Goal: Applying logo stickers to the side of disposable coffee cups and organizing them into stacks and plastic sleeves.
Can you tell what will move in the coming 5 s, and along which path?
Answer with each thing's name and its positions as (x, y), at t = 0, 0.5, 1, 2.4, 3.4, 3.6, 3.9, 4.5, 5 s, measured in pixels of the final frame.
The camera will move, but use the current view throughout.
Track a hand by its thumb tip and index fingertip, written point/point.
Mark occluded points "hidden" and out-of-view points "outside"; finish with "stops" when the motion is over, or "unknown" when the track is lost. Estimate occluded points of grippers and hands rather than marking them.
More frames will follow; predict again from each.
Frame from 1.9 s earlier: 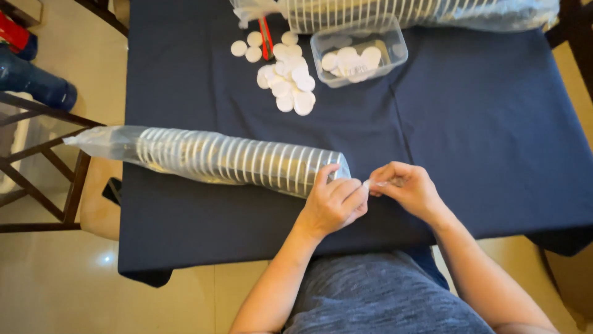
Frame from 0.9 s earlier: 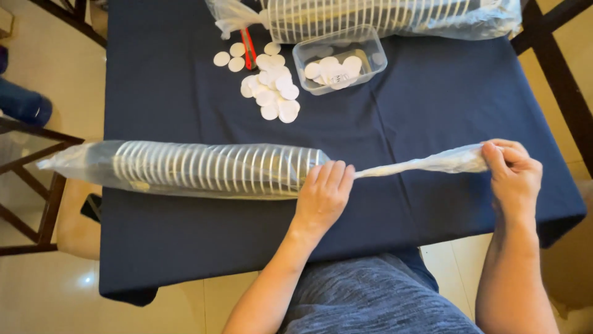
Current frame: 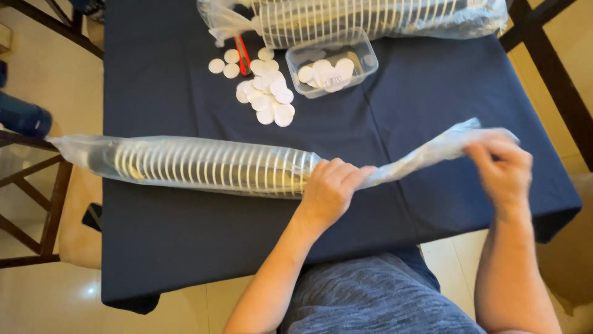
clear plastic cup sleeve: (250, 169) (262, 169) (272, 171) (289, 183) (300, 188) (297, 190) (321, 180) (263, 196) (266, 191)
stack of black paper cups: (208, 166) (207, 166) (206, 168) (234, 196) (290, 195) (301, 189) (353, 165) (332, 176) (343, 175)
left hand: (359, 174)/(368, 169) (360, 166)/(371, 162) (364, 174)/(363, 152) (101, 204)/(89, 208) (134, 226)/(144, 227) (108, 239)/(140, 222) (163, 216)/(179, 205) (149, 237)/(124, 229) (186, 214)/(188, 207)
right hand: (468, 144)/(473, 152) (489, 186)/(486, 179) (530, 191)/(514, 182) (496, 142)/(523, 111) (271, 224)/(217, 199) (249, 231)/(189, 205) (195, 242)/(151, 222) (326, 211)/(297, 154) (293, 216)/(261, 174)

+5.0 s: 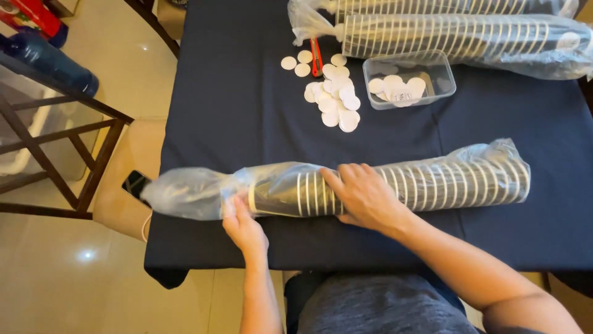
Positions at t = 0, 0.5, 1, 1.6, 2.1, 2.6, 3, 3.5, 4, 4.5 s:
clear plastic cup sleeve: (320, 189) (332, 196) (317, 196) (211, 213) (251, 152) (180, 177) (256, 124) (214, 133) (239, 122) (251, 123)
stack of black paper cups: (389, 188) (397, 181) (406, 184) (389, 187) (390, 183) (407, 190) (371, 180) (426, 157) (414, 122) (417, 123)
left hand: (238, 197)/(240, 190) (241, 197)/(247, 187) (259, 199)/(260, 188) (141, 215)/(147, 208) (279, 205)/(264, 180) (141, 168)/(142, 163) (256, 140)/(258, 131) (192, 161)/(194, 129) (240, 141)/(213, 109) (249, 160)/(239, 125)
right hand: (342, 219)/(323, 172) (264, 214)/(255, 197) (339, 224)/(331, 161) (416, 208)/(418, 149) (400, 211)/(386, 161) (418, 212)/(400, 169) (368, 177)/(349, 173) (430, 181)/(414, 137) (417, 148)/(410, 102) (350, 186)/(344, 152)

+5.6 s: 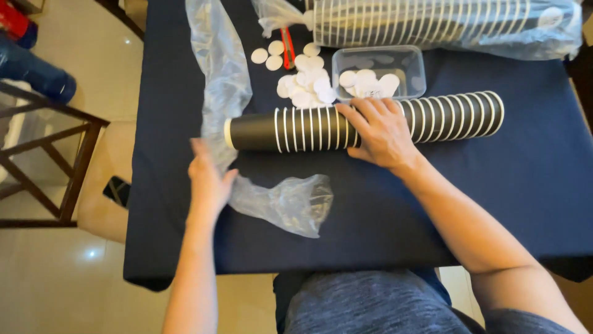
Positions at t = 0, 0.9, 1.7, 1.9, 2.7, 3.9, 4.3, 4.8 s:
clear plastic cup sleeve: (221, 116) (262, 102) (281, 80) (281, 80) (281, 80) (245, 110) (260, 107) (251, 105)
stack of black paper cups: (366, 125) (354, 125) (402, 108) (440, 109) (371, 150) (363, 149) (347, 151) (356, 148)
shorter stack of black paper cups: hidden hidden (278, 119) (280, 120) (365, 109) stops
left hand: (230, 174)/(197, 143) (211, 206)/(224, 171) (338, 141)/(345, 90) (335, 137)/(343, 89) (444, 123)/(435, 69) (259, 164)/(254, 140) (256, 155)/(238, 117) (311, 166)/(303, 135)
right hand: (350, 146)/(339, 106) (363, 143)/(354, 96) (380, 137)/(376, 90) (402, 138)/(404, 92) (345, 162)/(326, 144) (316, 172)/(285, 128) (299, 178)/(276, 140) (378, 87)/(378, 71)

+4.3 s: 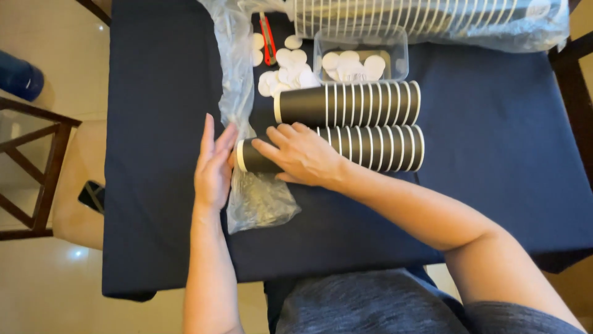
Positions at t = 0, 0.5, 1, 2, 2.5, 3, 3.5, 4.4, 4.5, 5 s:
stack of black paper cups: (331, 150) (339, 148) (344, 148) (344, 148) (351, 144) (354, 147) (348, 146) stops
single black paper cup: hidden hidden hidden hidden (260, 153) (245, 175) (269, 159) (272, 160) (269, 158) (265, 157)
round white logo sticker: hidden hidden (362, 60) (354, 205) stops
left hand: (235, 158)/(213, 118) (293, 168)/(282, 137) (295, 174)/(282, 135) (302, 178)/(294, 155) (276, 177)/(279, 130) (263, 201)/(249, 151) (284, 181)/(281, 134) (284, 185)/(280, 138) (284, 185)/(279, 138) (281, 186)/(274, 142)
right hand: (282, 180)/(255, 142) (362, 81)/(362, 64) (362, 68)/(365, 62) (351, 197)/(353, 184) (327, 172)/(316, 128) (316, 188)/(304, 131) (298, 182)/(286, 134) (308, 175)/(298, 137) (308, 177)/(299, 138) (304, 180)/(299, 141)

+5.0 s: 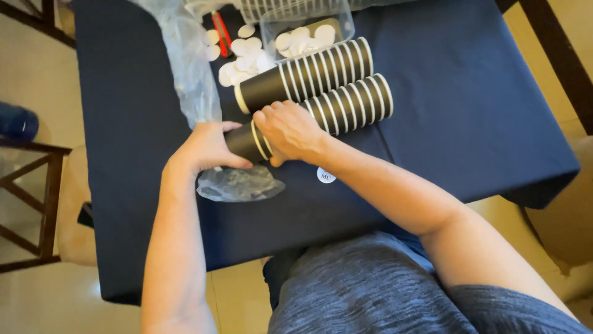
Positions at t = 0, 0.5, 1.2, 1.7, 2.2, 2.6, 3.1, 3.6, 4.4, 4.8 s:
single black paper cup: (233, 145) (205, 166) (285, 180) (287, 168) (310, 156) (317, 162) (322, 158) stops
round white logo sticker: (326, 173) (326, 173) (326, 173) (327, 175) (358, 165) (364, 165) (373, 170) (365, 183) (346, 212) (341, 209)
left hand: (252, 170)/(243, 131) (222, 186)/(210, 152) (296, 213)/(272, 161) (311, 190)/(270, 152) (326, 181)/(278, 137) (334, 192)/(301, 148) (336, 192)/(298, 144) (305, 189)/(308, 184) (351, 215)/(343, 191) (344, 210)/(336, 193)
right hand: (278, 163)/(264, 125) (281, 157)/(261, 117) (322, 152)/(312, 133) (327, 182)/(324, 163) (354, 173)/(351, 154) (361, 174)/(361, 157) (366, 172)/(365, 160) (368, 186)/(365, 173) (356, 204)/(353, 175) (355, 213)/(351, 175)

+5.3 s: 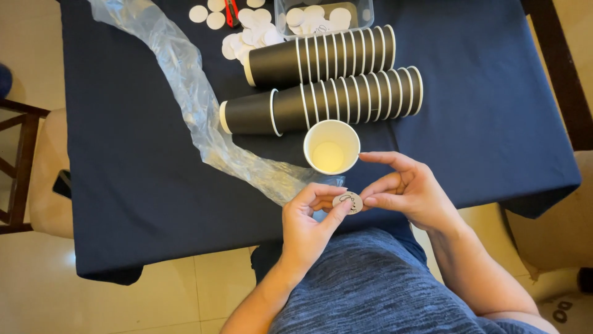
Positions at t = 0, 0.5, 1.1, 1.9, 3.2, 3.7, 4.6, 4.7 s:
round white logo sticker: (347, 203) (351, 207) (351, 207) (352, 209) (353, 209) (357, 215) stops
left hand: (353, 204)/(346, 190) (358, 205)/(349, 190) (358, 205)/(350, 190) (358, 207)/(351, 193) (357, 207)/(350, 197) (361, 213)/(356, 200) stops
right hand: (366, 205)/(362, 157) (369, 209)/(361, 160) (368, 209)/(361, 160) (370, 211)/(360, 154) stops

